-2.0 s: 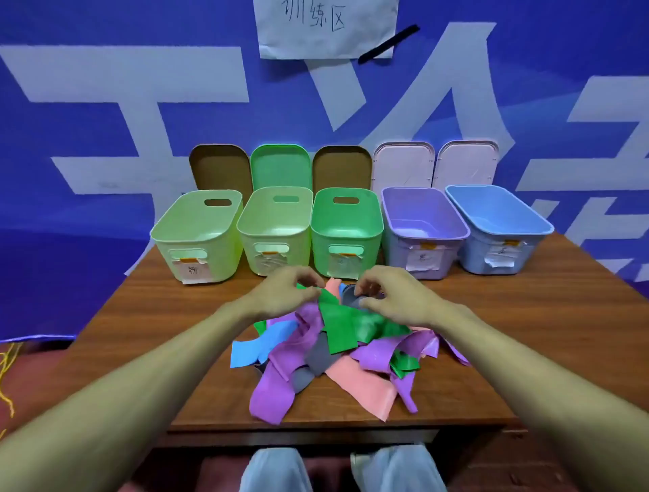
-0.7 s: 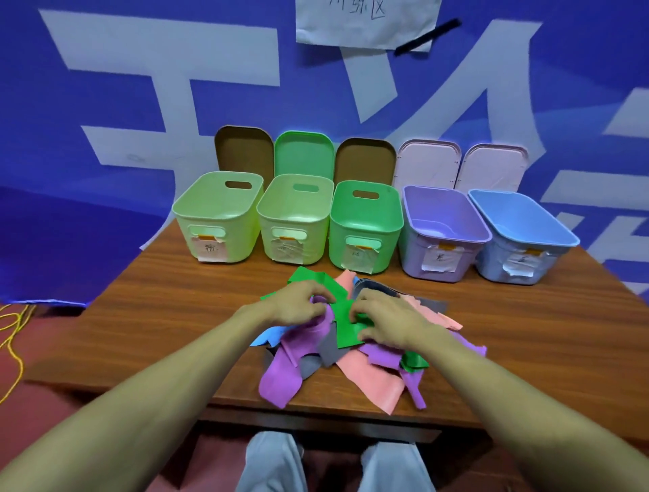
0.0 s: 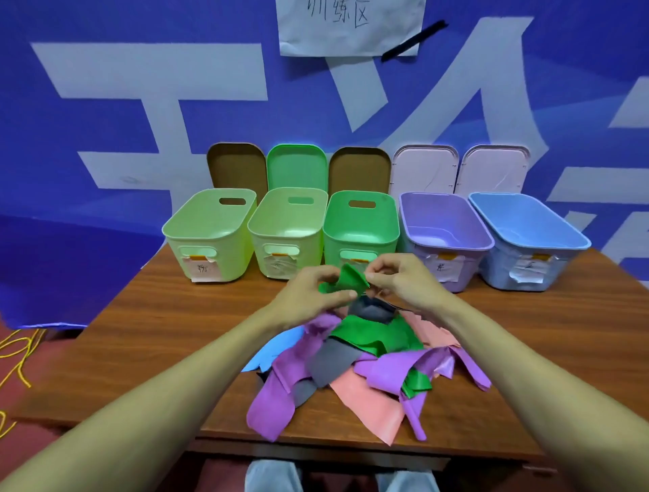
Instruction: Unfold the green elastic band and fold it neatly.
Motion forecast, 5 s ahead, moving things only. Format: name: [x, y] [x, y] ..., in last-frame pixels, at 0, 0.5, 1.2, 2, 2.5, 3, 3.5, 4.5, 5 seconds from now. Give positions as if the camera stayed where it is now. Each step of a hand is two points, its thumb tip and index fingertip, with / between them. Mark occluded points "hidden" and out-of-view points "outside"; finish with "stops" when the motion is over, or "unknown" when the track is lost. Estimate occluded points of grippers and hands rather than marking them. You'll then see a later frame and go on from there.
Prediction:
green elastic band: [350, 280] [305, 222] [187, 299] [179, 354] [175, 350] stops
pinkish-purple elastic band: hidden [319, 321] [319, 321] [319, 321] [319, 321] [326, 318] [338, 299] [383, 238] [288, 241]
left hand: [353, 293]/[355, 286] [317, 222]/[325, 217] [186, 303]/[182, 312] [186, 352]/[178, 323] [245, 336]/[251, 326] [293, 314]/[295, 311] [332, 298]/[325, 296] [324, 226]/[332, 224] [276, 198]/[296, 156]
right hand: [365, 278]/[365, 280] [317, 177]/[314, 176] [245, 232]/[240, 226] [237, 290]/[235, 286] [297, 293]/[291, 292] [328, 317]/[328, 310] [337, 302]/[343, 300] [403, 212]/[392, 231] [314, 187]/[308, 193]

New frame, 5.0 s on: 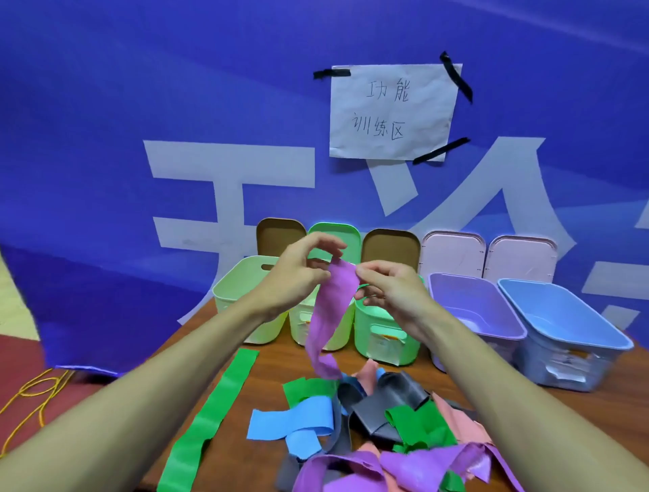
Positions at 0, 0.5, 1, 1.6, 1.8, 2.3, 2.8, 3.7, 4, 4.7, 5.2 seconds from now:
pinkish-purple elastic band: [329, 314] [276, 305] [174, 356] [150, 392] [148, 397] [177, 384] stops
blue elastic band: [294, 422] [294, 422] [294, 422] [294, 422] [294, 422] [294, 422] [295, 407] [301, 327] [267, 342] [248, 408] [241, 427]
left hand: [323, 278]/[344, 246] [292, 346]/[300, 344] [177, 381]/[188, 378] [162, 427]/[163, 412] [165, 431]/[167, 387] [250, 409]/[248, 401] [268, 386]/[268, 381] [309, 347]/[319, 340] [266, 366]/[273, 370] [236, 446]/[236, 431] [233, 444]/[233, 410]
right hand: [356, 270]/[350, 275] [307, 229]/[302, 231] [258, 291]/[257, 286] [228, 342]/[227, 338] [233, 351]/[233, 343] [289, 383]/[286, 379] [308, 388]/[304, 386] [310, 273]/[300, 263] [305, 275]/[295, 266] [284, 345]/[278, 340] [291, 365]/[288, 356]

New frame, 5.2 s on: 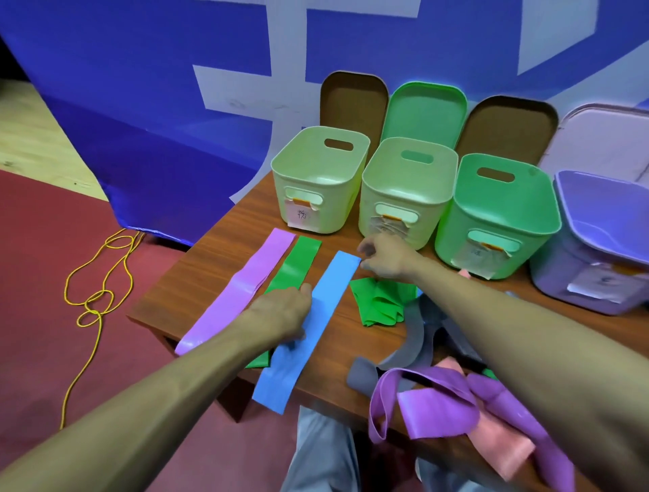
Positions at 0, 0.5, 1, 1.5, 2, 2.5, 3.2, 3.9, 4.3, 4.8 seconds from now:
blue elastic band: [312, 323] [304, 338] stops
green elastic band: [382, 301] [379, 301] [388, 307] [400, 294] [447, 244] [474, 210] [286, 287] [276, 294] [264, 297] [271, 297]
left hand: [301, 334]/[299, 300] [358, 281]/[357, 273] [369, 276]/[372, 272] [429, 250]/[435, 214] [449, 185]/[445, 131] [449, 248]/[463, 239] [252, 308]/[255, 308] [264, 311]/[258, 304] [245, 323]/[252, 294] [249, 330]/[241, 305]
right hand: [363, 263]/[359, 252] [393, 296]/[396, 275] [418, 314]/[411, 280] [433, 243]/[432, 234] [488, 153]/[491, 153] [583, 24]/[591, 17] [368, 203]/[367, 199] [321, 239]/[317, 236] [280, 298]/[270, 296] [299, 314]/[273, 303]

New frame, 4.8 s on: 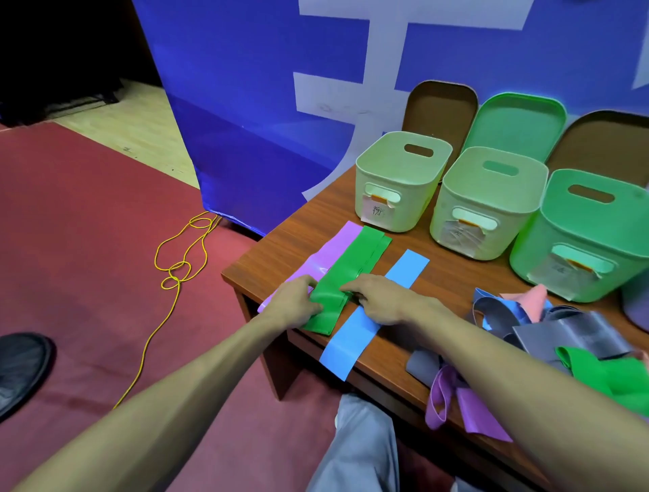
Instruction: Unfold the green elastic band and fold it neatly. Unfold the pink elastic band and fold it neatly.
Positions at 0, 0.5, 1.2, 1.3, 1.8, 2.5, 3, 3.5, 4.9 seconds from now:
green elastic band: [346, 277] [340, 283] [359, 281] stops
gray elastic band: [573, 336] [573, 336] [573, 336] [573, 336] [573, 336] [609, 351] outside outside outside
left hand: [320, 304]/[315, 283] [306, 320]/[301, 300] [320, 305]/[330, 307] [337, 297]/[344, 302] [492, 297]/[496, 302] [591, 314]/[573, 317] outside outside outside
right hand: [366, 299]/[342, 286] [364, 301]/[342, 291] [392, 286]/[374, 282] [419, 282]/[400, 279] [573, 307]/[564, 307] [598, 370]/[595, 359] outside outside outside

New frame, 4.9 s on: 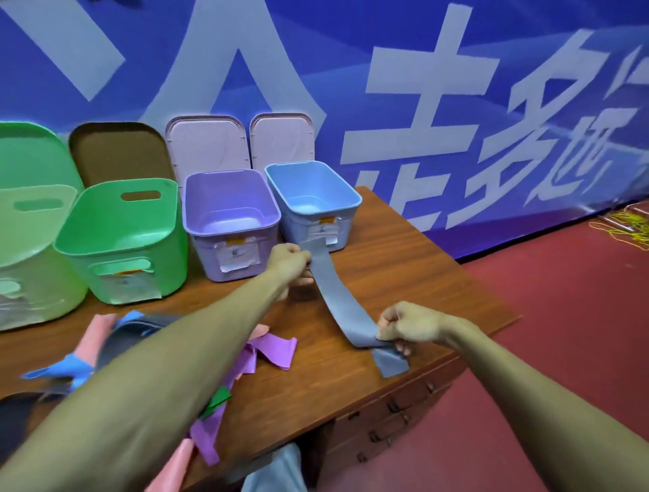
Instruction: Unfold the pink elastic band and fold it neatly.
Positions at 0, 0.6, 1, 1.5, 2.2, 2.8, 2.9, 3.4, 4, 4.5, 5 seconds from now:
gray elastic band: [345, 307] [344, 330] [338, 336] [304, 345] stops
green elastic band: [180, 357] [180, 357] [180, 357] [180, 357] [170, 361] [125, 367] [110, 364] [70, 296] outside outside outside
left hand: [307, 261]/[308, 258] [300, 279]/[302, 268] [284, 293]/[290, 278] [181, 360]/[191, 334] [147, 359]/[149, 335] [101, 333]/[98, 321] [89, 329]/[84, 318] [125, 317]/[137, 312] outside outside outside
right hand: [378, 334]/[387, 338] [358, 343]/[366, 346] [358, 340]/[363, 333] [258, 329]/[253, 327] [230, 335]/[222, 349] [107, 338]/[117, 329] [95, 319]/[100, 323] outside [20, 188]/[4, 182] outside outside

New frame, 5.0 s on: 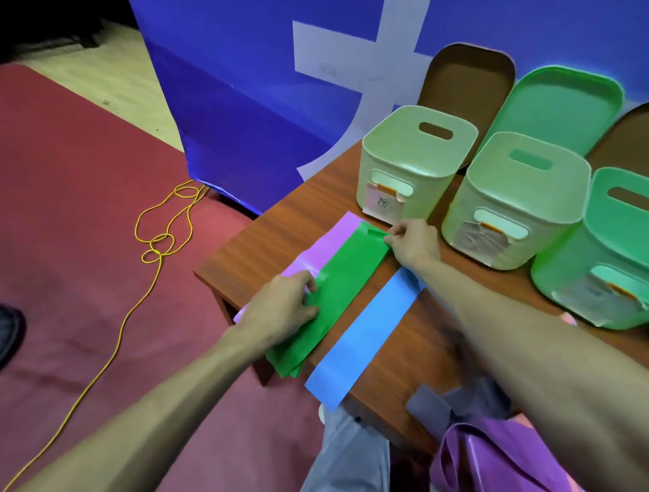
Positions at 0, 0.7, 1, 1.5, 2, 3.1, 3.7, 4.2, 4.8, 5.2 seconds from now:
gray elastic band: [467, 398] [467, 398] [467, 398] [471, 392] [566, 425] [578, 403] outside hidden hidden outside
left hand: [316, 303]/[313, 284] [447, 311]/[456, 309] [510, 351]/[513, 325] [486, 334]/[490, 331] [622, 311]/[628, 314] [527, 363]/[531, 338] outside outside outside outside
right hand: [386, 234]/[387, 236] [495, 280]/[487, 275] [613, 384]/[603, 379] [615, 437]/[588, 415] [621, 364]/[603, 337] outside outside unknown

